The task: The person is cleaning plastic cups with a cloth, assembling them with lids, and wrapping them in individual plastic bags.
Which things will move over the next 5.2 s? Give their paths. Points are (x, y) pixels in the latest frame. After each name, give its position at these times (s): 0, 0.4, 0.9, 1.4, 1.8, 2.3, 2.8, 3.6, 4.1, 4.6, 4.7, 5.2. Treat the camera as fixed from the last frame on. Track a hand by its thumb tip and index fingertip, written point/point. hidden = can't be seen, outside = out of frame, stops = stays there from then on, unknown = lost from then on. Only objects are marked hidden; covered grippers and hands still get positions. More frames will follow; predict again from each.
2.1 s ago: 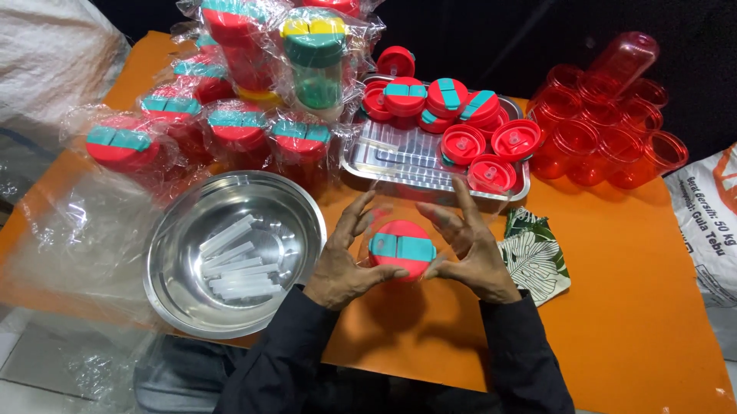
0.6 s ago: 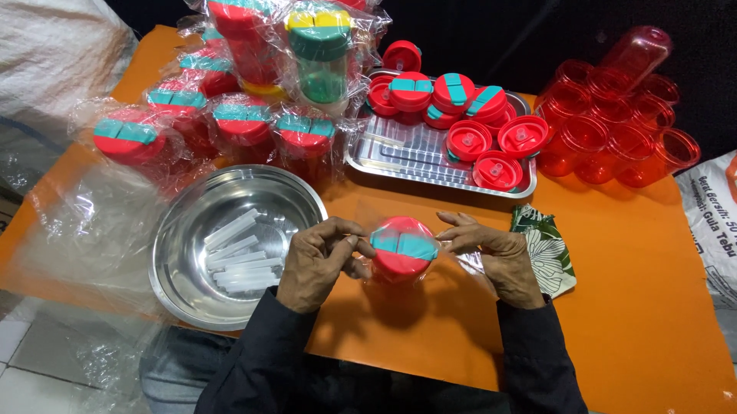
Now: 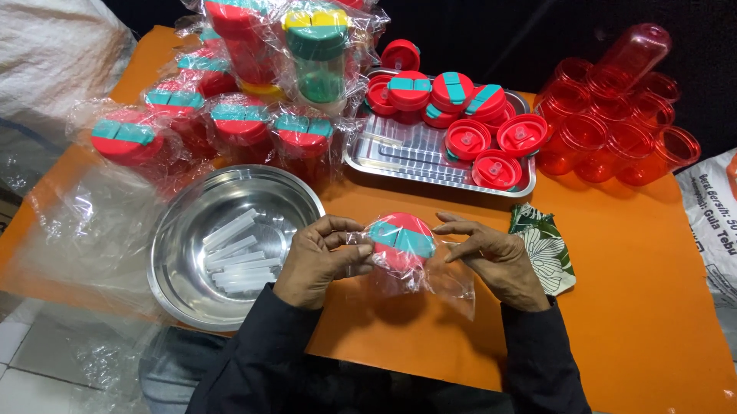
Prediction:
left hand: (372, 248)/(362, 230) (370, 264)/(362, 228) (368, 266)/(353, 221) (362, 276)/(355, 229) (360, 269)/(362, 228) (362, 261)/(361, 215) (362, 258)/(360, 212) (354, 253)/(339, 191) (375, 270)/(362, 230) (355, 223)/(382, 216) (370, 208)/(392, 228) (411, 165)/(417, 187)
right hand: (447, 251)/(445, 259) (564, 262)/(486, 255) (453, 290)/(443, 293) (450, 299)/(447, 281) (445, 282)/(444, 271) (449, 286)/(438, 267) (371, 306)/(402, 210) (372, 270)/(402, 208) (373, 256)/(428, 210) (364, 282)/(442, 224) (371, 290)/(445, 234) (389, 304)/(454, 252)

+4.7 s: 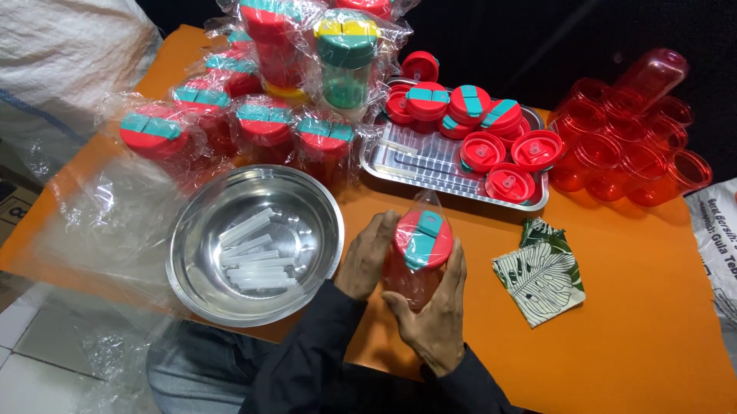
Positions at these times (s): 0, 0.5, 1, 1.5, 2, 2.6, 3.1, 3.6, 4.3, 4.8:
left hand: (389, 212)/(406, 233) (434, 173)/(432, 195) (441, 283)/(406, 222) (413, 292)/(411, 227) (410, 291)/(404, 201) (415, 305)/(381, 251) (437, 298)/(376, 243) (422, 280)/(387, 241) (424, 290)/(389, 240) (397, 300)/(385, 245)
right hand: (384, 293)/(459, 242) (402, 307)/(469, 260) (424, 290)/(410, 201) (415, 291)/(419, 225) (404, 311)/(436, 211) (412, 286)/(445, 223) (449, 276)/(457, 232) (407, 284)/(449, 237) (418, 281)/(452, 243) (427, 283)/(454, 237)

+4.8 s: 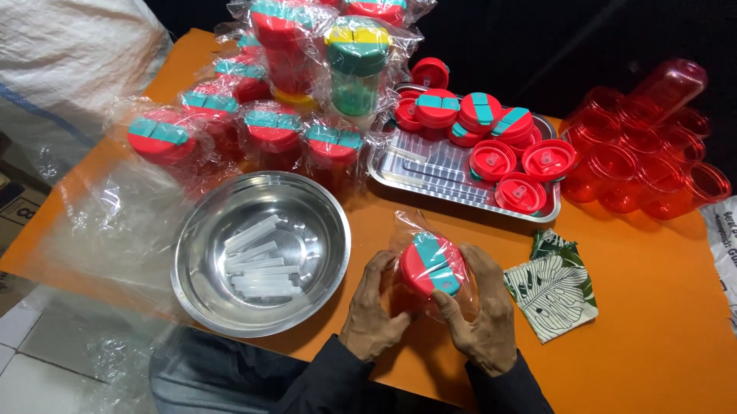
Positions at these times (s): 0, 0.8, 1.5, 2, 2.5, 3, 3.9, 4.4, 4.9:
red cup with red and teal lid in clear plastic bag: (428, 274) (434, 270) (310, 144) (240, 86) (242, 71) (243, 72) stops
left hand: (405, 311)/(394, 254) (424, 292)/(397, 250) (336, 195)/(273, 136) (288, 118)/(219, 90) (287, 95)/(224, 71) (290, 102)/(229, 75) (292, 117)/(220, 80) (296, 130)/(216, 91) (280, 156)/(217, 113)
right hand: (437, 294)/(465, 248) (412, 289)/(473, 239) (302, 169)/(333, 92) (238, 98)/(248, 43) (234, 78)/(245, 40) (240, 84)/(250, 45) (243, 101)/(247, 28) (245, 105)/(244, 27) (251, 110)/(252, 21)

